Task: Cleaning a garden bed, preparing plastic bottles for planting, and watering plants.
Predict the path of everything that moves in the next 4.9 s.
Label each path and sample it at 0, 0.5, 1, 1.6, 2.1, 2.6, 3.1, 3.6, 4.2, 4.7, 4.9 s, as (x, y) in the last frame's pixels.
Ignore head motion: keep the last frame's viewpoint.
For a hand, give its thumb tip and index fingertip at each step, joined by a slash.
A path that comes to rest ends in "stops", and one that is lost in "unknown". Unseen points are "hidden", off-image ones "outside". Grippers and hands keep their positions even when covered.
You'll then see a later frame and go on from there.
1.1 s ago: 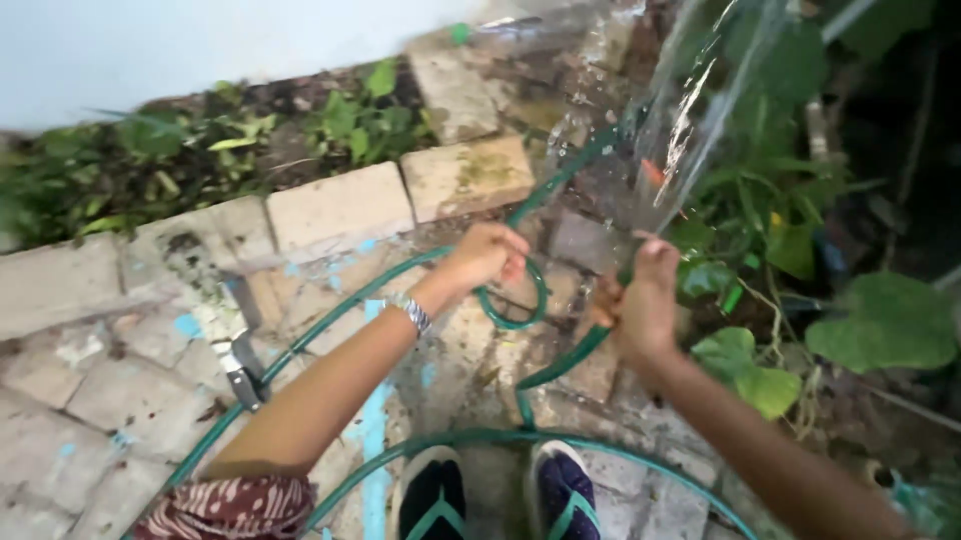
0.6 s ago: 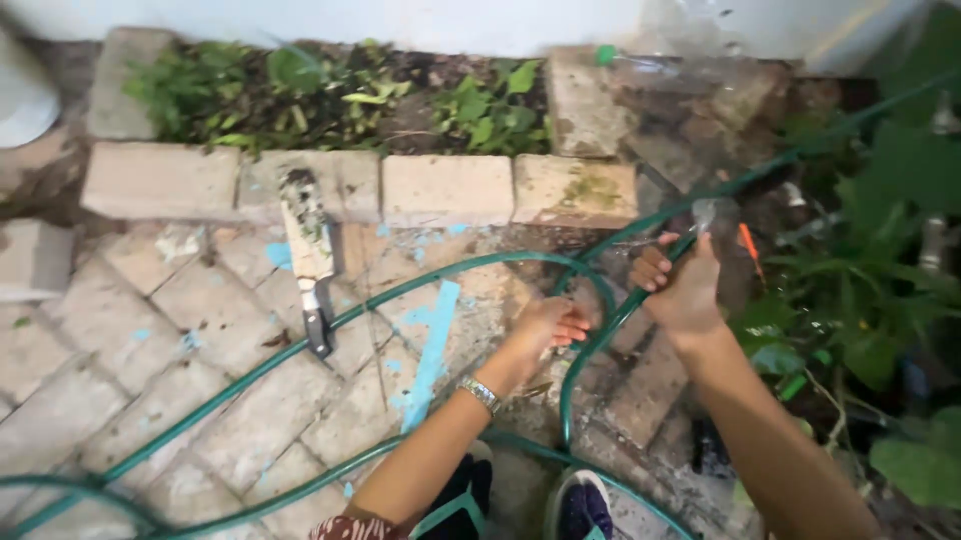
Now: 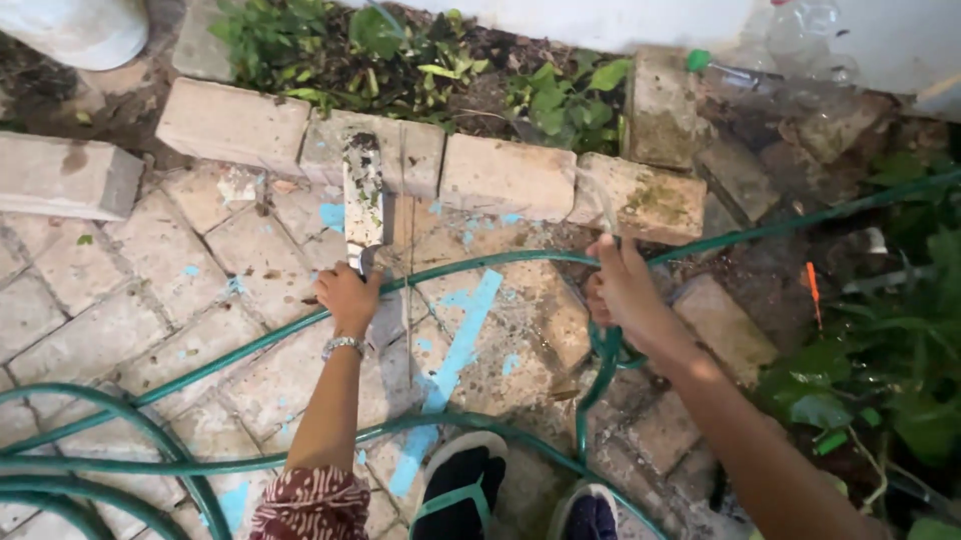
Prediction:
large knife with black handle: (363, 213) (445, 199) (494, 168) (494, 158) (491, 168) (488, 169) (362, 218) (356, 224) (368, 223) (343, 224) (343, 224)
green garden hose: (605, 368) (597, 432) (582, 418) (585, 410) (579, 409) (577, 401) (569, 394) (571, 374) (614, 362) (551, 357) (540, 331)
left hand: (378, 274)/(343, 265) (438, 227)/(424, 235) (477, 198)/(469, 219) (449, 219)/(458, 202) (451, 228)/(458, 215) (451, 237)/(453, 216) (368, 258)/(382, 269) (362, 269)/(370, 278) (398, 269)/(392, 275) (418, 276)/(396, 237) (445, 291)/(424, 258)
right hand: (607, 240)/(597, 258) (545, 299)/(546, 284) (518, 284)/(522, 279) (520, 279)/(521, 277) (506, 279)/(513, 272) (538, 267)/(542, 253) (561, 266)/(563, 243) (598, 245)/(591, 236) (654, 246)/(637, 267) (569, 251)/(569, 249) (560, 231)/(562, 234)

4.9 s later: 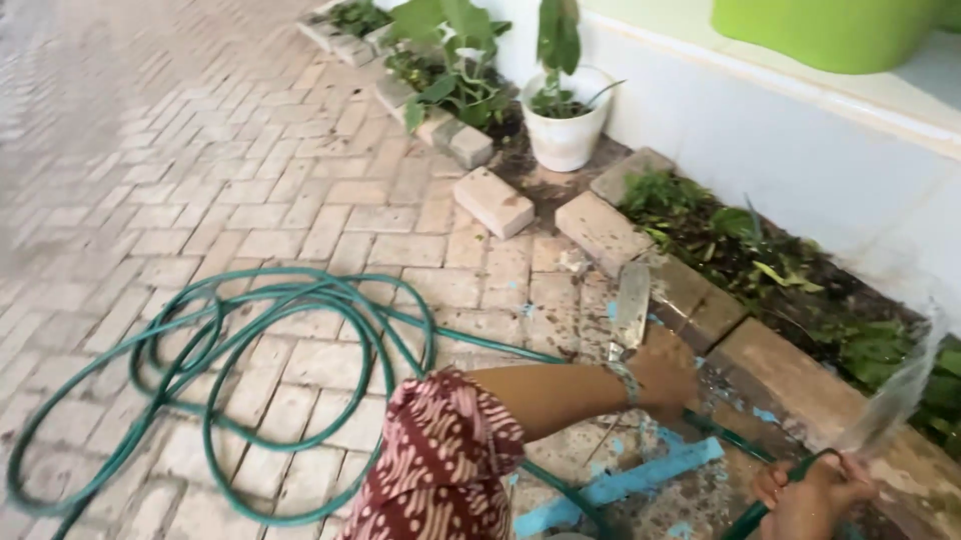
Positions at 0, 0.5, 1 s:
green garden hose: (748, 519) outside outside
left hand: (680, 416)/(679, 382) (678, 434)/(682, 417) (758, 475)/(739, 454)
right hand: (831, 449)/(832, 454) (872, 481)/(873, 496) (884, 534)/(859, 522)

